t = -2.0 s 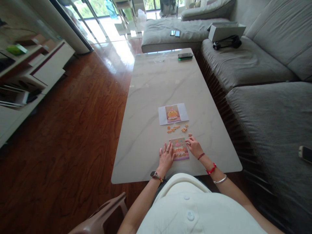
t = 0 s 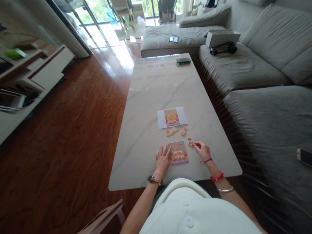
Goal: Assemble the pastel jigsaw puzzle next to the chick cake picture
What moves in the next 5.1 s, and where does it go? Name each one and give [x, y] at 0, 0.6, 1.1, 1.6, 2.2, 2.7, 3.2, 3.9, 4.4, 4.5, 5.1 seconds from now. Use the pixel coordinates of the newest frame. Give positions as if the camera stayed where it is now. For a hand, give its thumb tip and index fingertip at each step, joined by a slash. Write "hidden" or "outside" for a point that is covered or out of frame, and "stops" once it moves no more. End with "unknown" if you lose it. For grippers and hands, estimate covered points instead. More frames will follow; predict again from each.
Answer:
pink-orange puzzle piece: [189, 139] [189, 139] [189, 139] [190, 138] [189, 142] [191, 143] [193, 143] [196, 145] stops
left hand: [169, 156]/[172, 148] [166, 156]/[164, 148] stops
right hand: [195, 146]/[193, 145] [195, 147]/[195, 146] [197, 146]/[195, 146] [189, 140]/[189, 139] [189, 146]/[188, 140] [191, 148]/[191, 143] [195, 147]/[194, 142] [191, 139]/[188, 136] [185, 135]/[184, 134] stops

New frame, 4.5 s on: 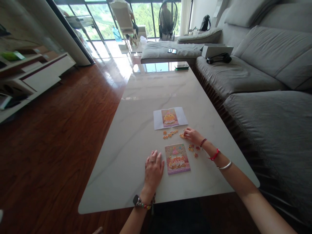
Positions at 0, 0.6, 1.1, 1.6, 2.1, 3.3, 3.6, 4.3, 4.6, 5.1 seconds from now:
lower puzzle section with purple border: [178, 165] [178, 165] [178, 165] [178, 165] [180, 165] [179, 171] stops
upper puzzle section with pink spot: [175, 150] [175, 150] [175, 150] [175, 150] [178, 150] [170, 159] stops
pink puzzle piece: hidden [187, 132] [190, 163] [193, 161] hidden hidden hidden hidden hidden hidden
yellow-orange puzzle piece: [183, 136] [183, 135] [196, 135] stops
left hand: [162, 162]/[162, 154] [162, 165]/[162, 157] [173, 179]/[175, 170] [175, 181]/[178, 171] [170, 160]/[176, 152] [185, 157]/[184, 157] [182, 155]/[182, 157] [182, 156]/[184, 157] stops
right hand: [185, 137]/[185, 137] [185, 136]/[186, 136] [191, 166]/[192, 165] [194, 163]/[195, 164] [189, 172]/[190, 160] [187, 159]/[188, 154] [186, 158]/[189, 153] [186, 159]/[191, 157] [186, 159]/[191, 158] [186, 159]/[191, 161]

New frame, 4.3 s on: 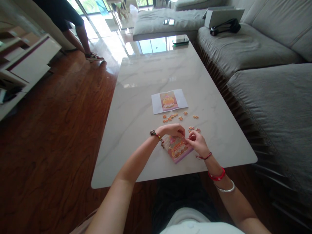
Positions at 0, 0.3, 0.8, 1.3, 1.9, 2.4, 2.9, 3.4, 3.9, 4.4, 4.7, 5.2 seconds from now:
left hand: [182, 138]/[183, 139] [182, 138]/[184, 139] [182, 139]/[184, 140] [182, 139]/[184, 140] [182, 138]/[184, 139] [183, 139]/[184, 140] [183, 139]/[185, 140] [183, 140]/[185, 141] [185, 138]/[187, 140] [184, 138]/[187, 141] [183, 137]/[185, 140] [169, 144]/[178, 138]
right hand: [186, 140]/[190, 139] [185, 140]/[191, 139] [185, 141]/[191, 142] [186, 142]/[193, 144] [185, 140]/[186, 139] [186, 141]/[189, 143] [186, 142]/[189, 145] [186, 142]/[188, 143] [189, 141]/[191, 142] [188, 141]/[191, 142] [186, 142]/[186, 141] [178, 154]/[175, 152]

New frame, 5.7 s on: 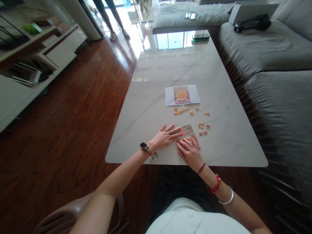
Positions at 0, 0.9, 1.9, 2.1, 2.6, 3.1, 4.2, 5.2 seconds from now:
lower puzzle section with purple border: [190, 145] [190, 145] [190, 144] [191, 144] [189, 144] [187, 151] [187, 146] [187, 146]
pink puzzle piece: [201, 133] [201, 133] [201, 133] [201, 133] [201, 133] [201, 133] [201, 132] [194, 139]
left hand: [176, 139]/[183, 134] [177, 138]/[184, 133] [177, 138]/[184, 133] [177, 138]/[184, 133] [179, 138]/[186, 132] [178, 138]/[185, 131] [180, 139]/[183, 128] [176, 147]/[176, 135]
right hand: [179, 151]/[176, 145] [178, 150]/[176, 142] [179, 151]/[176, 142] [179, 151]/[176, 142] [180, 152]/[180, 142] [177, 148]/[179, 146] [200, 137]/[202, 130] [196, 138]/[196, 138]

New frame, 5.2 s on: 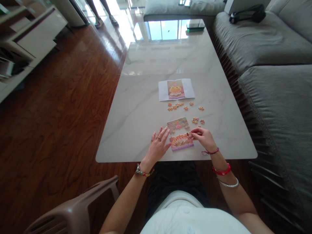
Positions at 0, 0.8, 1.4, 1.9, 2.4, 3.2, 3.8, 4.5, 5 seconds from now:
left hand: [170, 144]/[170, 131] [172, 145]/[169, 143] [173, 145]/[168, 140] [174, 146]/[171, 142] [174, 140]/[171, 138] [175, 140]/[171, 133] [175, 141]/[175, 138] [172, 141]/[172, 140] [171, 140]/[171, 139]
right hand: [191, 134]/[191, 133] [185, 139]/[184, 138] [189, 134]/[188, 134] [176, 140]/[176, 138] [175, 136]/[173, 135] [174, 135]/[173, 134] [173, 135]/[173, 135] [172, 138]/[170, 134] [174, 139]/[172, 133]

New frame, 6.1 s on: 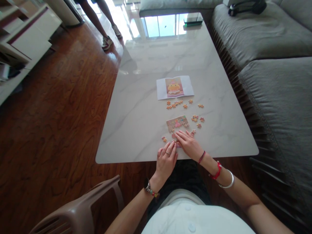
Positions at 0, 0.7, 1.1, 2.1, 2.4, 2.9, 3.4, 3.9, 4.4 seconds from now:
pink puzzle piece: [193, 133] [191, 129] [181, 135] [173, 139] hidden hidden hidden hidden hidden
left hand: [176, 155]/[179, 145] [176, 154]/[177, 144] [176, 154]/[175, 144] [173, 149]/[174, 142] [173, 149]/[175, 142] [173, 149]/[175, 141] [172, 149]/[175, 141] [170, 144]/[169, 139] [173, 144]/[171, 141]
right hand: [178, 143]/[173, 136] [194, 132]/[190, 131] [184, 134]/[181, 135] [176, 140]/[175, 143] [177, 146]/[172, 143] [177, 146]/[172, 141] [178, 147]/[173, 140] [178, 145]/[174, 142] [180, 150]/[174, 144]

